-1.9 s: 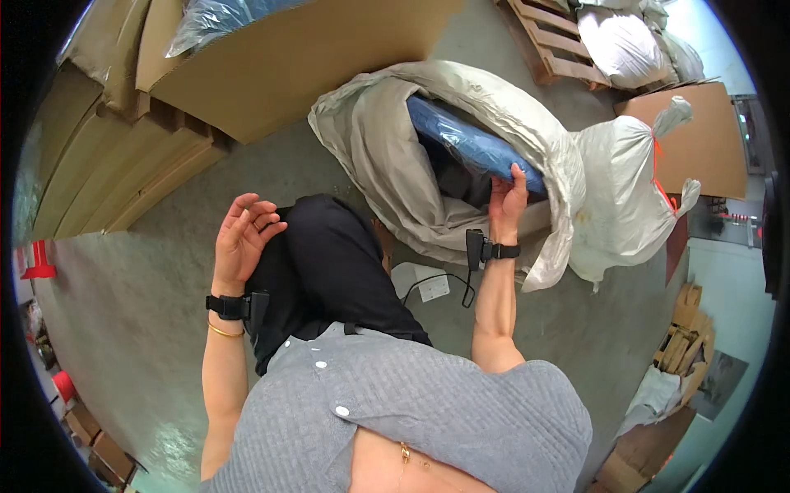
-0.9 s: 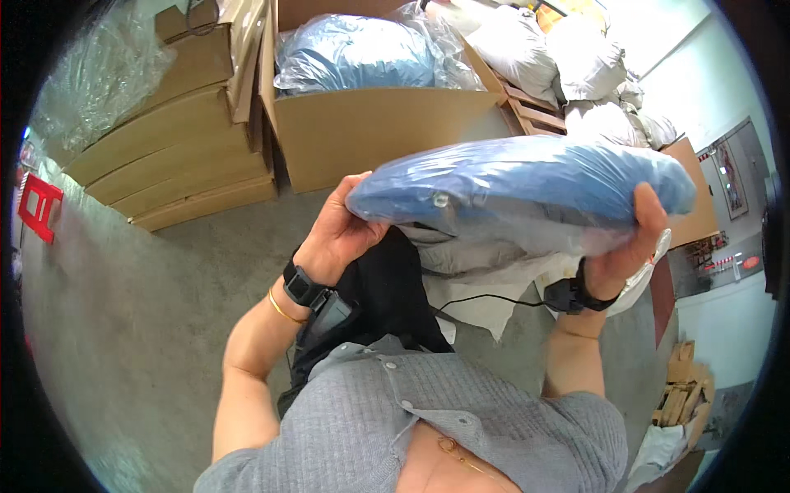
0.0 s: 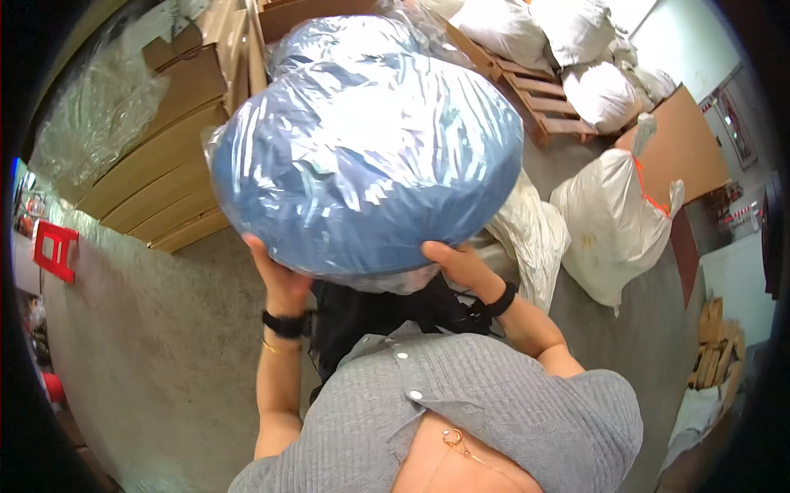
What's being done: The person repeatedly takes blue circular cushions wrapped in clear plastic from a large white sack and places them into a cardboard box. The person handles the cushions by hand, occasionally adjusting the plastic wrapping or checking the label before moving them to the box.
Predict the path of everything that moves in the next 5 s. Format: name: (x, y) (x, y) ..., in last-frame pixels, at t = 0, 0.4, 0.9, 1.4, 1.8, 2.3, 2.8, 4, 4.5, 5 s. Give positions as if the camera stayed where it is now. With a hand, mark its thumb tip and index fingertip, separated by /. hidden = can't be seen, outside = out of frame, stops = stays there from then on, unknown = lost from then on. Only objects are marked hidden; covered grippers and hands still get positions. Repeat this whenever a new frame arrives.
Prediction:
blue round cushion in clear plastic: (367, 166) (387, 167) (389, 162) (355, 168) (358, 157) (360, 65) (373, 108) (405, 69) (400, 42) (386, 151)
left hand: (263, 231)/(288, 202) (307, 231)/(340, 220) (316, 262)/(337, 253) (260, 257)/(272, 261) (270, 242)/(265, 240) (191, 248)/(201, 211) (231, 253)/(213, 224) (223, 85)/(236, 70) (236, 74)/(241, 56) (276, 216)/(272, 210)
right hand: (423, 246)/(414, 236) (491, 225)/(476, 227) (552, 229)/(548, 236) (501, 142)/(507, 131) (477, 128)/(469, 130) (550, 136)/(531, 123) (545, 160)/(529, 146) (584, 63)/(561, 47) (506, 35)/(505, 18) (541, 208)/(531, 200)

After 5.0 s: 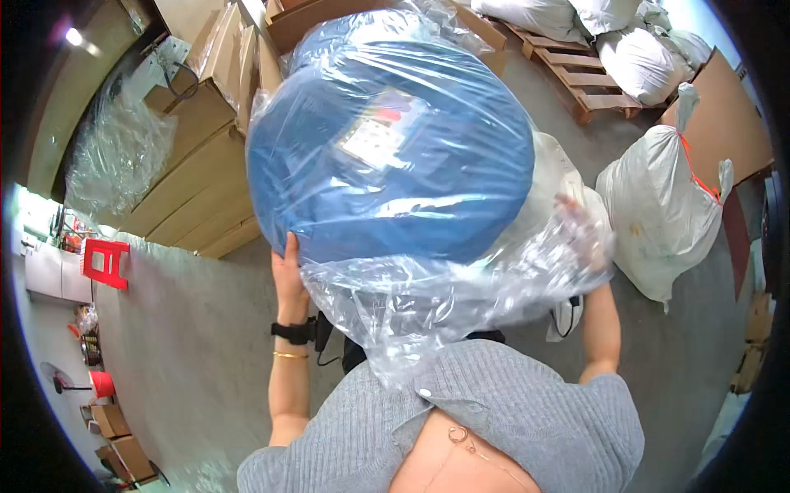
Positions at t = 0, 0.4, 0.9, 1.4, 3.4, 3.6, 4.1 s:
blue round cushion in clear plastic: (390, 158) (389, 158) (391, 154) (395, 155) (404, 169) (402, 168) (391, 164)
left hand: (289, 230)/(290, 223) (326, 185)/(282, 137) (352, 114)/(334, 82) (342, 114)/(337, 88) (357, 357)/(354, 348) (346, 371)/(343, 359) (295, 229)/(299, 227)
right hand: (575, 203)/(564, 194) (533, 180)/(541, 170) (508, 178)/(502, 175) (509, 179)/(502, 175) (549, 249)/(524, 248) (575, 248)/(566, 245) (523, 149)/(525, 144)

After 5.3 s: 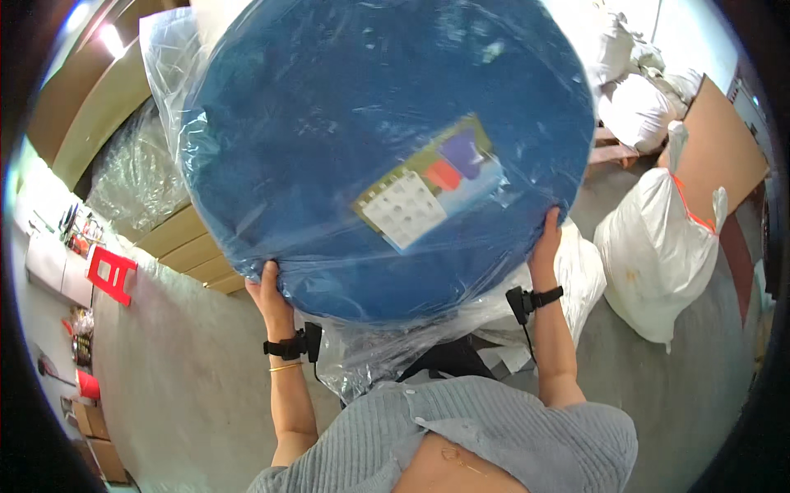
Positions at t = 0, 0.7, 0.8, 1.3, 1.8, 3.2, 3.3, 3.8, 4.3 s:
blue round cushion in clear plastic: (389, 148) (398, 230) (396, 232) (397, 234) (387, 232) stops
white sheet of warning labels: hidden hidden hidden hidden hidden (492, 367) (506, 368) (494, 275) (402, 297)
small white warning sticker: hidden hidden hidden hidden hidden hidden hidden (522, 243) (407, 261)
left hand: (274, 264)/(265, 250) (287, 258)/(303, 257) (300, 285)/(311, 280) (337, 336)/(333, 320) (317, 361)/(316, 346) (332, 296)/(321, 270) (353, 294)/(350, 270) (421, 289)/(414, 237) (378, 288)/(385, 274)
right hand: (555, 209)/(542, 202) (505, 239)/(496, 242) (505, 257)/(494, 253) (480, 297)/(474, 285) (491, 313)/(491, 306) (508, 362)/(507, 360) (513, 368)/(513, 367) (521, 316)/(500, 281) (437, 282)/(431, 243)

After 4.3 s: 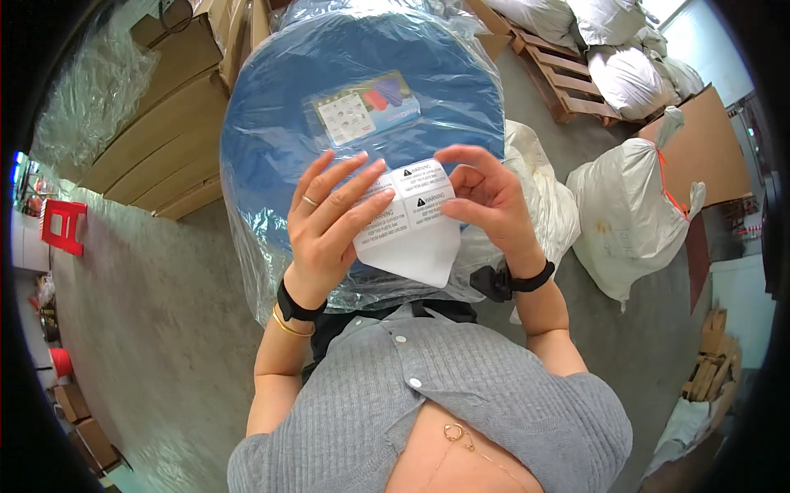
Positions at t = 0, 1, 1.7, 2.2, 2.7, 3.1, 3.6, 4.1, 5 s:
blue round cushion in clear plastic: (362, 138) (362, 138) (362, 138) (362, 138) (393, 138) (404, 134) (368, 135) (369, 89) (348, 17)
white sheet of warning labels: (407, 222) (393, 244) (396, 235) (542, 283) (537, 328) hidden hidden hidden hidden
small white warning sticker: (420, 176) (364, 57) (322, 76) (322, 76) (322, 76) (322, 76) (322, 81) hidden hidden
left hand: (377, 209)/(389, 191) (359, 217)/(362, 212) (353, 220)/(357, 206) (427, 249)/(440, 225) (414, 255)/(425, 234) (321, 174)/(319, 152) (237, 172)/(250, 168) (217, 105)/(239, 94) (344, 153)/(348, 140)
right hand: (450, 206)/(444, 158) (382, 52)/(383, 52) (400, 162)/(404, 173) (572, 297)/(568, 292) (538, 343)/(532, 340) (474, 319)/(469, 323) (468, 218)/(456, 209) (521, 111)/(506, 97) (464, 219)/(463, 217)

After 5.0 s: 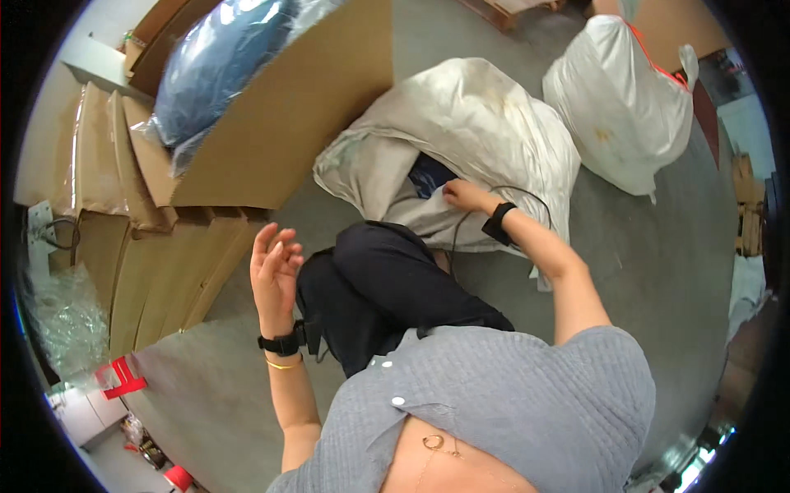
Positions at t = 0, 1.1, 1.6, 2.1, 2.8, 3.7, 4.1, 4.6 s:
blue round cushion in clear plastic: (430, 175) (455, 208) (465, 202) (466, 203) (468, 207) (475, 202) (475, 202) (464, 201)
large open white woven sack: (451, 154) (451, 154) (451, 154) (451, 154) (451, 154) (467, 168) (449, 169) (455, 171)
left hand: (275, 244)/(274, 223) (278, 275)/(275, 258) (277, 279)/(273, 265) (281, 276)/(277, 262) (282, 282)/(278, 268) (276, 284)/(276, 263) (271, 284)/(269, 263) (280, 276)/(279, 256)
right hand: (448, 198)/(446, 194) (469, 204)/(465, 204) (491, 211)/(486, 211) (504, 212)/(498, 211) (506, 220)/(498, 217) (554, 167)/(546, 170) (482, 245)/(485, 242) (490, 211)/(488, 216)

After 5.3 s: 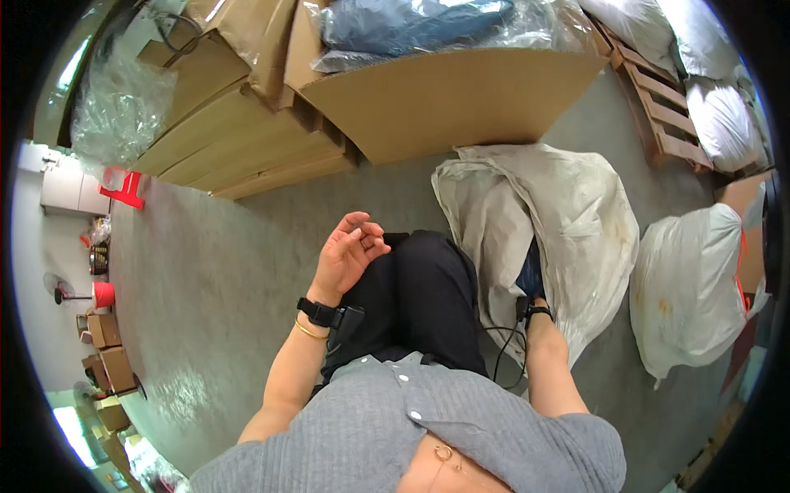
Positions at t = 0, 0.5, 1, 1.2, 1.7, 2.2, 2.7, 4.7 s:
blue round cushion in clear plastic: (531, 271) (537, 272) (547, 276) (556, 284) (613, 259) (587, 296) (587, 286) (659, 308)
large open white woven sack: (541, 246) (541, 246) (541, 246) (541, 246) (574, 236) (566, 252) stops
left hand: (352, 232)/(362, 217) (338, 232)/(348, 215) (341, 235)/(354, 214) (340, 236)/(352, 218) (338, 234)/(350, 216) (337, 234)/(351, 213) (340, 227)/(354, 208) (589, 272)/(610, 231)
right hand: (525, 285)/(526, 289) (540, 295)/(539, 302) (551, 305)/(540, 300) (566, 302)/(563, 293) (641, 269)/(638, 264) (569, 307)/(564, 310) (562, 301)/(561, 309) (636, 304)/(620, 301)

